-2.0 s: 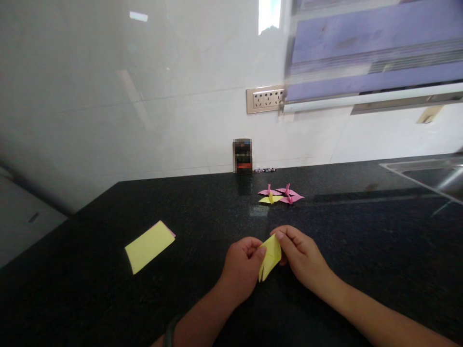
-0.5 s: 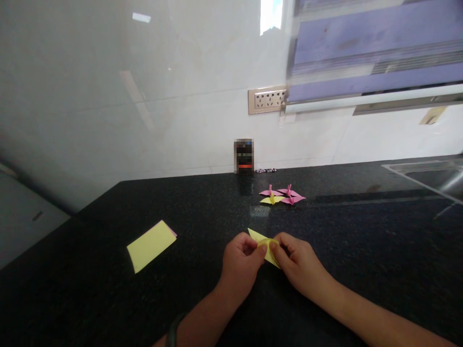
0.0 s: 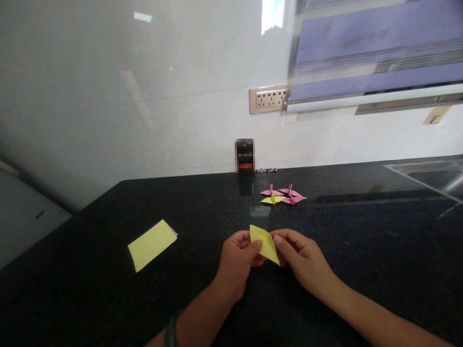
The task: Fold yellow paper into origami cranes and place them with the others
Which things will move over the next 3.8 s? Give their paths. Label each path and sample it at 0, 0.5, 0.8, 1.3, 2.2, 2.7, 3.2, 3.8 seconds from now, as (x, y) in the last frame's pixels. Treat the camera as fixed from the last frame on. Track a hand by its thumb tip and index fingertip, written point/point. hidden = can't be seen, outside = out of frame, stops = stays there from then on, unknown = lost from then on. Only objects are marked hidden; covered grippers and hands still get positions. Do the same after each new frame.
partly folded yellow origami paper: (265, 244) (265, 251) (265, 254) (266, 249) (274, 264) (267, 256) stops
left hand: (263, 239)/(262, 238) (265, 239)/(263, 246) (268, 242)/(269, 249) (263, 241)/(269, 254) (269, 252)/(264, 270) (264, 244)/(267, 252) (267, 240)/(275, 252) (275, 246)/(276, 247)
right hand: (275, 240)/(268, 240) (271, 247)/(261, 244) (273, 242)/(267, 246) (272, 245)/(270, 250) (278, 244)/(274, 252) (272, 246)/(273, 252) (275, 245)/(270, 251) (276, 245)/(273, 245)

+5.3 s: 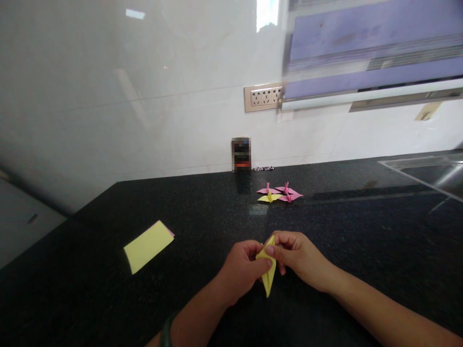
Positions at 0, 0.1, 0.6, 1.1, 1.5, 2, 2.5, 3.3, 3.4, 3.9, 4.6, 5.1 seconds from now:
partly folded yellow origami paper: (268, 264) (267, 265) (268, 267) (269, 266) (266, 258) (258, 243) (263, 256) (271, 269) (269, 266) (266, 261) (271, 268) (269, 265)
left hand: (275, 261)/(271, 262) (275, 260)/(272, 262) (277, 264)/(275, 264) (275, 266)/(272, 264) (272, 263)/(268, 253) (256, 239)/(258, 236) (263, 247)/(266, 250) (273, 257)/(268, 265) (272, 255)/(268, 262) (270, 250)/(270, 255) (273, 255)/(270, 264) (273, 253)/(269, 262)
right hand: (267, 248)/(266, 257) (266, 248)/(267, 257) (266, 250)/(267, 259) (273, 235)/(277, 260) (268, 244)/(270, 248) (262, 250)/(267, 260) (263, 248)/(268, 243) (264, 250)/(268, 255) (267, 246)/(268, 252) (268, 242)/(269, 249) (263, 254)/(268, 256) (267, 243)/(268, 253)

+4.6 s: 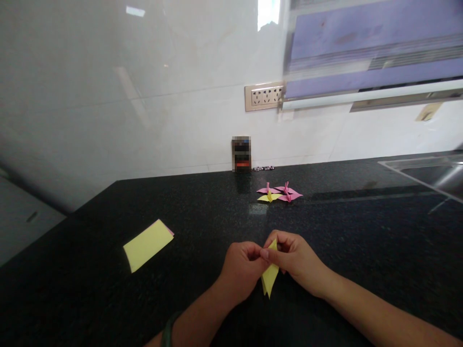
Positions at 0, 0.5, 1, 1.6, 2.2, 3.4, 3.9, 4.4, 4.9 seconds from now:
partly folded yellow origami paper: (271, 268) (269, 265) (270, 252) (269, 240) (276, 241) (276, 244) (270, 236) (266, 232) (266, 239)
left hand: (273, 255)/(270, 264) (273, 253)/(269, 262) (276, 254)/(278, 258) (273, 250)/(274, 260) (274, 252)/(277, 267) (275, 251)/(277, 263) (270, 249)/(273, 254) (265, 245)/(264, 260) (270, 247)/(270, 260)
right hand: (263, 254)/(268, 256) (267, 243)/(268, 254) (272, 235)/(274, 248) (270, 237)/(274, 250) (266, 248)/(270, 257) (282, 221)/(269, 226) (270, 239)/(275, 253) (268, 240)/(272, 250) (268, 242)/(269, 258)

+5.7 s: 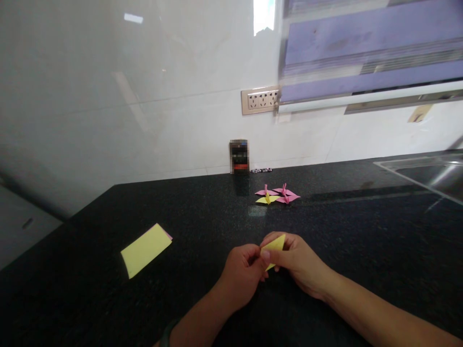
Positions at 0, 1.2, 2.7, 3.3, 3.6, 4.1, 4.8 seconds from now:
partly folded yellow origami paper: (273, 251) (257, 246) (252, 259) stops
left hand: (271, 255)/(272, 268) (257, 244)/(258, 255) (253, 255)/(250, 267) (257, 255)/(257, 266) (259, 256)/(258, 267) (260, 255)/(259, 269) (264, 263)/(261, 267)
right hand: (266, 248)/(265, 247) (265, 243)/(266, 256) (263, 270)/(255, 274) (265, 265)/(260, 270) (263, 264)/(260, 269) (262, 261)/(261, 268) (266, 261)/(265, 266)

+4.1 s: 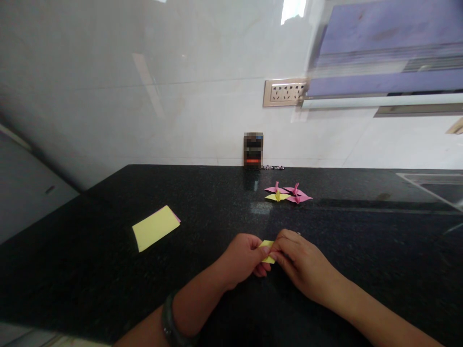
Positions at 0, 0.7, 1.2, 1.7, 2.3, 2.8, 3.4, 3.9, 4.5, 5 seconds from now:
partly folded yellow origami paper: (268, 251) (269, 248) (270, 234) (271, 235) (273, 236) (275, 235) (271, 235) (271, 242) (274, 240) (268, 242)
left hand: (276, 246)/(273, 260) (280, 255)/(275, 259) (276, 244)/(272, 246) (278, 245)/(277, 255) (279, 245)/(279, 256) (278, 245)/(278, 255) (276, 244)/(274, 243) (270, 240)/(265, 233) (271, 237)/(270, 241) (268, 236)/(268, 244)
right hand: (277, 253)/(275, 259) (281, 253)/(279, 258) (279, 239)/(281, 245) (275, 242)/(276, 248) (276, 239)/(282, 252) (276, 238)/(282, 250) (281, 234)/(278, 249) (279, 243)/(280, 251) (273, 245)/(273, 253) (276, 255)/(267, 249)

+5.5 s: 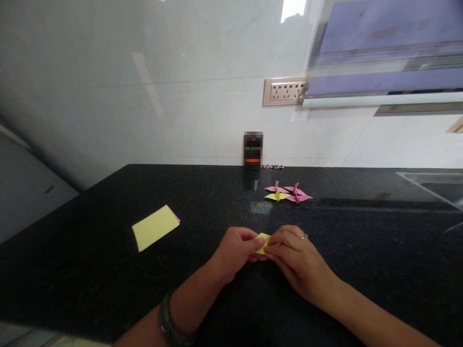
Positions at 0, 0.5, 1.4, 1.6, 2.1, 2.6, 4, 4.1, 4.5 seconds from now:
partly folded yellow origami paper: (264, 243) (265, 246) (272, 246) (271, 244) (272, 243) (272, 243) (275, 249) (275, 250) (275, 253)
left hand: (268, 239)/(269, 247) (271, 242)/(270, 249) (272, 241)/(273, 248) (279, 256)/(278, 249) (276, 253)/(277, 243) (275, 255)/(279, 237) (275, 246)/(277, 249) stops
right hand: (275, 254)/(267, 259) (274, 251)/(269, 257) (274, 249)/(272, 243) (274, 248)/(273, 242) (274, 243)/(274, 230) (278, 247)/(274, 229) (279, 246)/(272, 245) (278, 247)/(273, 245) (282, 249)/(274, 251)

